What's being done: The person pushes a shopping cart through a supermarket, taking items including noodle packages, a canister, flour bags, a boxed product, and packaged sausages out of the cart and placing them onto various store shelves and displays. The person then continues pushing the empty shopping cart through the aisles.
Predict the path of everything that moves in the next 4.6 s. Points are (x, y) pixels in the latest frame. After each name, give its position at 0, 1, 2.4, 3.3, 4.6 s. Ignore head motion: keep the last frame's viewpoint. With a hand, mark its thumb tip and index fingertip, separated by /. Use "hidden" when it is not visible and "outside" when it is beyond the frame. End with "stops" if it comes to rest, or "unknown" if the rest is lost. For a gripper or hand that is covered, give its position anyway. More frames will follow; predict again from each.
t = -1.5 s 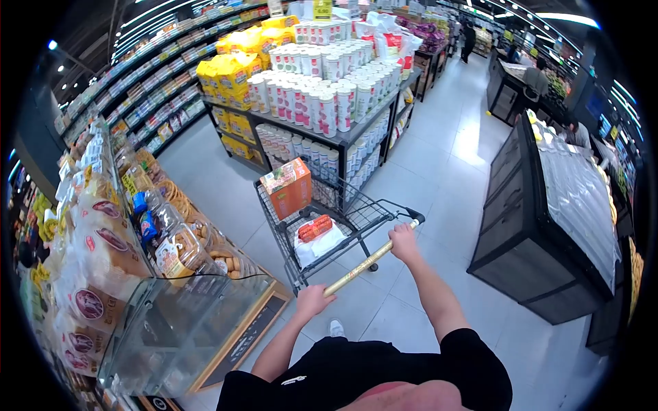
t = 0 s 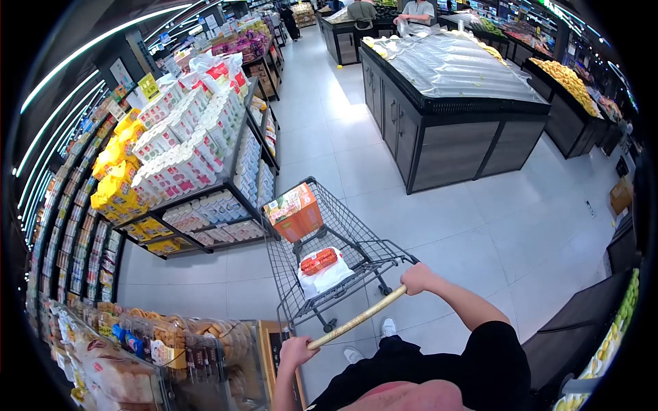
metal shopping cart: (327, 262) (336, 202) (318, 127) (310, 101) (294, 83)
left hand: (319, 349)/(311, 345) (290, 256)/(287, 250) (291, 146)/(291, 146) (289, 113)/(289, 114) (285, 94)/(283, 93)
right hand: (408, 291)/(410, 288) (389, 234)/(390, 232) (364, 131)/(364, 131) (345, 98)/(345, 99) (314, 76)/(315, 77)

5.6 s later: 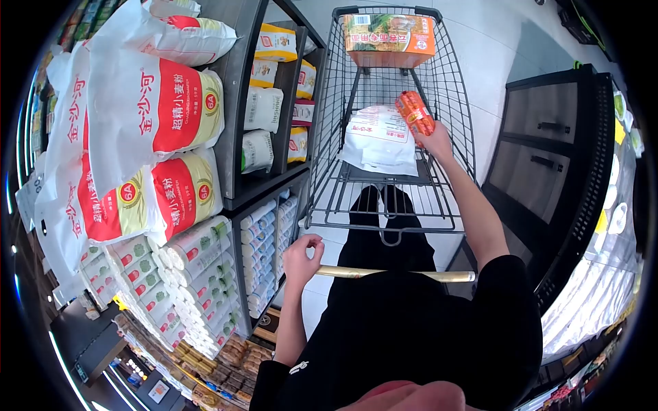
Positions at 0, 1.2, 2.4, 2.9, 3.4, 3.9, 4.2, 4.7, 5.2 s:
metal shopping cart: (391, 154) (391, 154) (379, 124) (386, 82) (418, 9) stops
white and red flour bag: (379, 141) (385, 130) (394, 98) (404, 43) outside outside outside outside outside
red pack of sausages: (414, 113) (463, 57) stops
left hand: (320, 243)/(318, 241) (309, 227)/(309, 227) (342, 244)/(339, 238) (345, 171)/(344, 158) (377, 36)/(389, 47) outside outside (210, 4)/outside (210, 16)/(222, 6)
right hand: (413, 136)/(425, 130) (363, 163)/(364, 153) (394, 82)/(399, 96) outside unknown

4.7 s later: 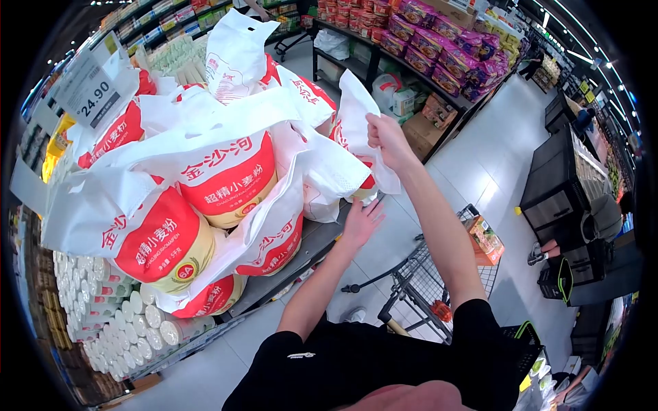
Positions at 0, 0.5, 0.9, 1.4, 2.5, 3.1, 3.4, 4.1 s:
metal shopping cart: (437, 283) (437, 283) (437, 283) (437, 283) (456, 291) (471, 249) (476, 227) (493, 194)
white and red flour bag: (360, 139) (358, 127) (351, 152) (349, 149) (338, 155) stops
left hand: (358, 196)/(368, 199) (348, 201)/(359, 200) (354, 234)/(363, 233) (403, 298)/(407, 293) (402, 314)/(400, 311) (434, 259)/(432, 256) (445, 235)/(444, 233) (473, 193)/(472, 191)
right hand: (366, 114)/(374, 124) (377, 98)/(377, 102) (331, 176)/(325, 160) (381, 185)/(380, 173) (458, 357)/(453, 362) (484, 306)/(478, 314) (492, 285)/(488, 294) (511, 242)/(508, 244)

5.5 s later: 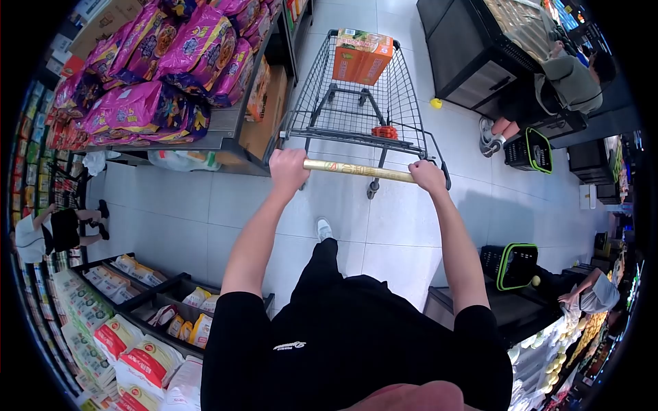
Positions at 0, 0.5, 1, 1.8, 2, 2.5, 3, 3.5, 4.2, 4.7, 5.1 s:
metal shopping cart: (358, 108) (362, 98) (363, 98) (359, 96) (360, 93) (380, 96) (392, 59) stops
orange noodle box: (362, 57) (362, 57) (362, 57) (375, 47) (375, 49) (390, 61) outside (355, 26) (319, 114) (292, 134) (284, 134)
left hand: (304, 159)/(303, 162) (311, 127)/(310, 128) (323, 112)/(318, 113) (322, 106)/(320, 103) (324, 95)/(322, 94) (324, 86)/(324, 81) (334, 51)/(326, 31) (285, 59)/(289, 59) (281, 129)/(291, 132) (275, 128)/(288, 122) (260, 125)/(279, 118)
right hand: (412, 167)/(414, 172) (417, 137)/(420, 145) (394, 57)/(398, 47) (382, 36)/(375, 12) (379, 36)/(373, 14) (391, 33)/(386, 12) outside outside (311, 59)/(299, 33) (283, 109)/(271, 85) (278, 120)/(268, 102)

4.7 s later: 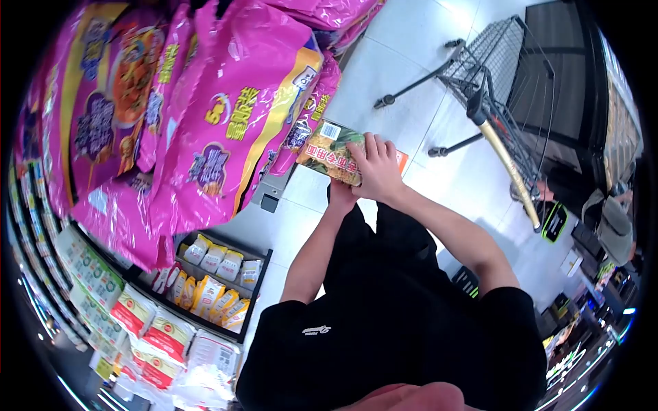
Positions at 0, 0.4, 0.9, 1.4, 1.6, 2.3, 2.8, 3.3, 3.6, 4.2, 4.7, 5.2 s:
metal shopping cart: (499, 98) (499, 98) (499, 98) (499, 98) (499, 98) (499, 98) (499, 98) (499, 98) (506, 101) (503, 84) (499, 59) (501, 21)
orange noodle box: (347, 156) (339, 141) (341, 133) (328, 127) (329, 120) hidden hidden (303, 114) (303, 114) (303, 114) (303, 114) hidden
left hand: (332, 166)/(350, 155) (315, 154)/(341, 144) (309, 147)/(321, 140) (295, 145)/(302, 135) (294, 147)/(299, 140) (297, 139)/(296, 137) (317, 145)/(320, 139) (462, 137)/(465, 140) (504, 141)/(489, 133) (494, 150)/(483, 137) (490, 109)/(485, 96) (487, 31)/(481, 24)
right hand: (358, 183)/(353, 141) (340, 159)/(334, 128) (316, 147)/(310, 121) (300, 142)/(302, 133) (303, 139)/(305, 131) (304, 127)/(305, 125) (328, 125)/(329, 125) (498, 216)/(494, 214) (547, 226)/(546, 222) (543, 198)/(535, 202) (550, 164)/(542, 167) (552, 116)/(549, 115)

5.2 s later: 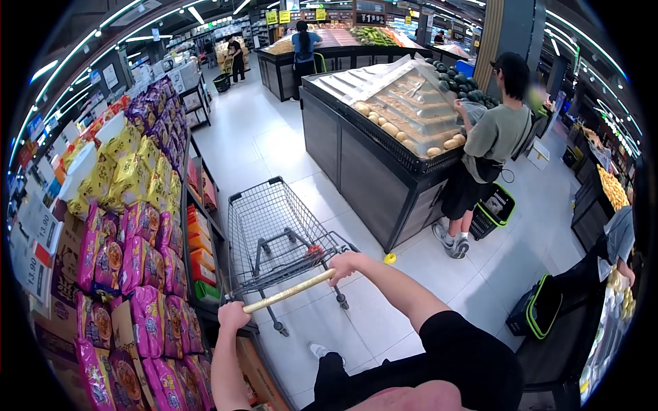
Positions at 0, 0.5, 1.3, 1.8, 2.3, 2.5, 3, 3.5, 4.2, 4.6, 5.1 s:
metal shopping cart: (278, 238) (267, 218) (256, 188) (251, 174) (245, 156) (244, 152) (243, 144) (238, 136) (229, 133) (222, 131) (219, 127)
left hand: (248, 314)/(244, 311) (230, 274)/(225, 275) (227, 213)/(224, 215) (221, 187)/(219, 188) (215, 163)/(214, 163) (214, 155)/(213, 156) (214, 144)/(213, 144) (217, 132)/(216, 131) (217, 124)/(216, 124) (212, 121)/(212, 121) (215, 113)/(215, 113)
right hand: (332, 286)/(339, 278) (312, 239)/(314, 237) (294, 184)/(295, 186) (282, 162)/(282, 160) (267, 140)/(267, 139) (265, 136)/(264, 135) (261, 129)/(262, 128) (258, 116)/(257, 114) (252, 108)/(251, 107) (244, 106)/(244, 106) (243, 101)/(243, 102)

